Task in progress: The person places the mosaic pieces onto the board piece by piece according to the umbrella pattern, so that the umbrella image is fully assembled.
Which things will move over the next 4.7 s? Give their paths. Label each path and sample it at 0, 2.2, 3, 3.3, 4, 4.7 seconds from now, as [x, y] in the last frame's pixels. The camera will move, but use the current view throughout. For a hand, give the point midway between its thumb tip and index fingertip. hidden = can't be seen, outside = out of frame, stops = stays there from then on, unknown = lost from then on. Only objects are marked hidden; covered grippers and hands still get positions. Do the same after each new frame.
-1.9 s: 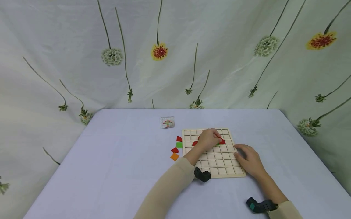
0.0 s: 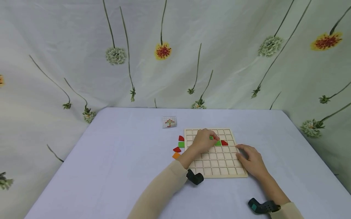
green square mosaic piece: [182, 144] [182, 144] [188, 142] [193, 143] [202, 146] [211, 148]
left hand: [211, 140] [175, 142] [180, 139] [186, 140] [195, 143] [203, 145]

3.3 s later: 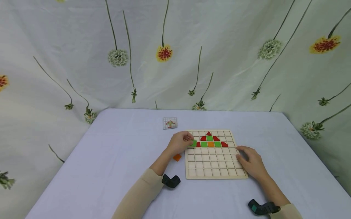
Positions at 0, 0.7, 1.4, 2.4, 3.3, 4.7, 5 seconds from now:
green square mosaic piece: [194, 144] [203, 147] [211, 149] stops
left hand: [186, 141] [195, 144] [203, 146] [205, 147] [202, 149] [173, 154] [172, 156]

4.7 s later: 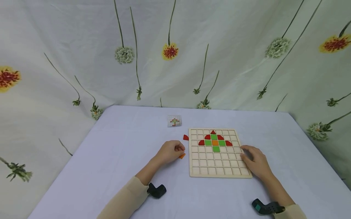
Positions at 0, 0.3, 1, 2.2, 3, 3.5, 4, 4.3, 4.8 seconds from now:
orange square mosaic piece: [182, 156] [182, 154] [180, 155] [195, 149] [212, 149] [217, 154] stops
left hand: [177, 152] [176, 153] [175, 156] [189, 149] [205, 149] [209, 152] stops

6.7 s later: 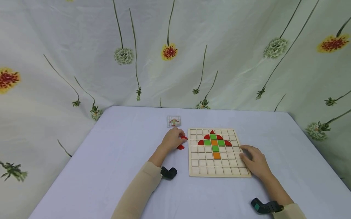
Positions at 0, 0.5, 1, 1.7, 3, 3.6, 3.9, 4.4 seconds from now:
red quarter-circle mosaic piece: [184, 137] [180, 137] [188, 140] [198, 145] [214, 158] [219, 161] stops
left hand: [179, 138] [176, 139] [184, 142] [194, 148] [209, 157] [212, 160] stops

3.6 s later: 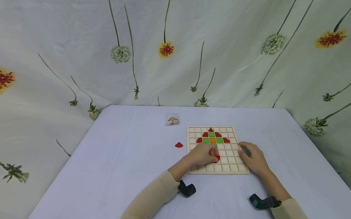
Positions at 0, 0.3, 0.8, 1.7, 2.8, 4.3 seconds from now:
left hand: [211, 158] [211, 158] [210, 160] [208, 157] [171, 141] [173, 145]

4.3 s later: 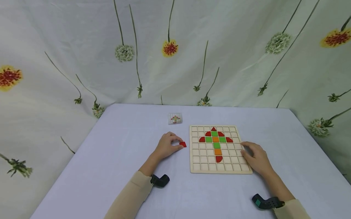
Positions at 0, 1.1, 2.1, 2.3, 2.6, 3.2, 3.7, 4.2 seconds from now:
red quarter-circle mosaic piece: [183, 144] [184, 144] [189, 143] [194, 146] [204, 153] [211, 158] [213, 160] hidden
left hand: [176, 144] [181, 146] [185, 146] [189, 148] [196, 152] [204, 156] [205, 158] unknown

